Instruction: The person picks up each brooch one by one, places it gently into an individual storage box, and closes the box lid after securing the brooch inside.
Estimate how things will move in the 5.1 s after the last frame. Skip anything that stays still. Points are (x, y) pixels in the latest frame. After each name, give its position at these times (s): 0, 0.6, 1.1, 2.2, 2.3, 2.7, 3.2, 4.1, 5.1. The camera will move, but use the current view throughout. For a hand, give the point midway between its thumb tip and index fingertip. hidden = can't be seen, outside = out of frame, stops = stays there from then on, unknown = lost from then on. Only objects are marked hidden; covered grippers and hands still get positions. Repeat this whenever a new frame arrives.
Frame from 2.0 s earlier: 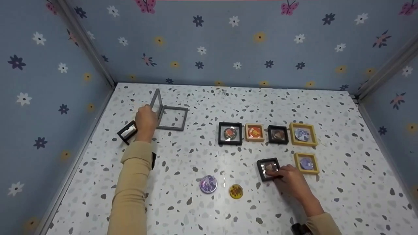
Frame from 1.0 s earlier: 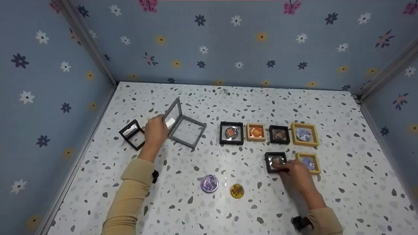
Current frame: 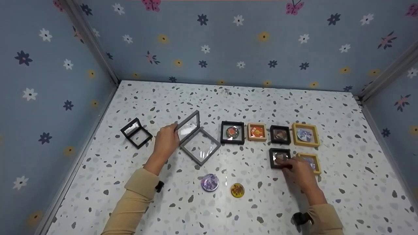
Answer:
large gray display box: (197, 142) (201, 148) (204, 150) stops
round purple brooch: (210, 182) (210, 182) (210, 182) (210, 182) (210, 182) (210, 182) (209, 183) (210, 174) (205, 153)
left hand: (173, 125) (177, 130) (179, 133) stops
right hand: (276, 162) (269, 163) (248, 168) (211, 177) (210, 178) (205, 179) (202, 180) (205, 171) (200, 151)

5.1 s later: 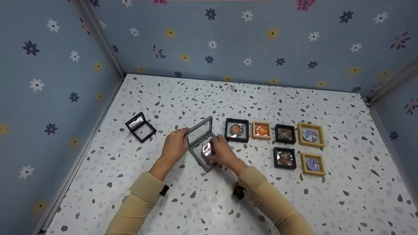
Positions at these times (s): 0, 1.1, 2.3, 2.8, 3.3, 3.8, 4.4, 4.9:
left hand: (184, 130) (186, 132) (193, 147) (199, 155) (201, 162) (201, 166) (201, 167) (204, 164)
right hand: (204, 148) (209, 147) (218, 151) stops

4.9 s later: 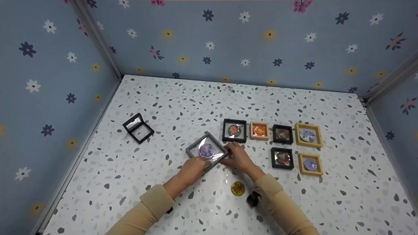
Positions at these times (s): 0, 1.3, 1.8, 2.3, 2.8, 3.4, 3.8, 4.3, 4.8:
large gray display box: (207, 151) (207, 152) (206, 153) (207, 154) (212, 157) (219, 164) (225, 167) (230, 168) (238, 168)
small black display box: (138, 129) (138, 129) (138, 129) (138, 129) (139, 129) (140, 130) (146, 134) (160, 138) (183, 144)
round purple brooch: (206, 151) (207, 151) (206, 151) (207, 152) (212, 156) (219, 162) (225, 165) (230, 167) (238, 166)
left hand: (202, 165) (199, 162) (176, 141) (143, 120) (126, 119) (124, 123) (128, 127) (143, 130) (166, 135)
right hand: (216, 153) (217, 152) (213, 158) (213, 161) (216, 165) (223, 172) (228, 175) (234, 178) (239, 178)

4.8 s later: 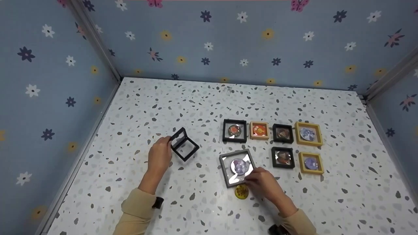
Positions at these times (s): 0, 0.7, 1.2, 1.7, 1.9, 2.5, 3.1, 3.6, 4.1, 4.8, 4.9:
large gray display box: (238, 168) (246, 165) (251, 163) (253, 161) stops
small black display box: (184, 145) (201, 156) (209, 160) (212, 163) stops
round purple brooch: (238, 166) (246, 163) (252, 161) stops
left hand: (167, 137) (186, 146) (194, 150) (199, 154) stops
right hand: (240, 178) (248, 176) (252, 174) (254, 172) (254, 171) (247, 177) (237, 192) (236, 196) (236, 192) stops

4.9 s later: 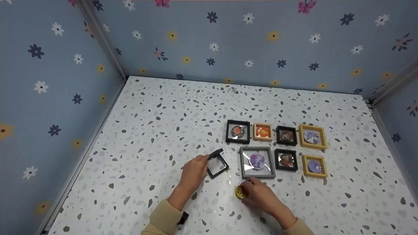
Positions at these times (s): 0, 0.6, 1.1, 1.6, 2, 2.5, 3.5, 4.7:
round yellow brooch: (241, 192) (237, 191) (237, 192) (234, 193) (230, 187) (223, 170) (215, 166) (215, 165)
right hand: (236, 191) (236, 189) (231, 190) (229, 189) (223, 182) (217, 168) (210, 161) (217, 165)

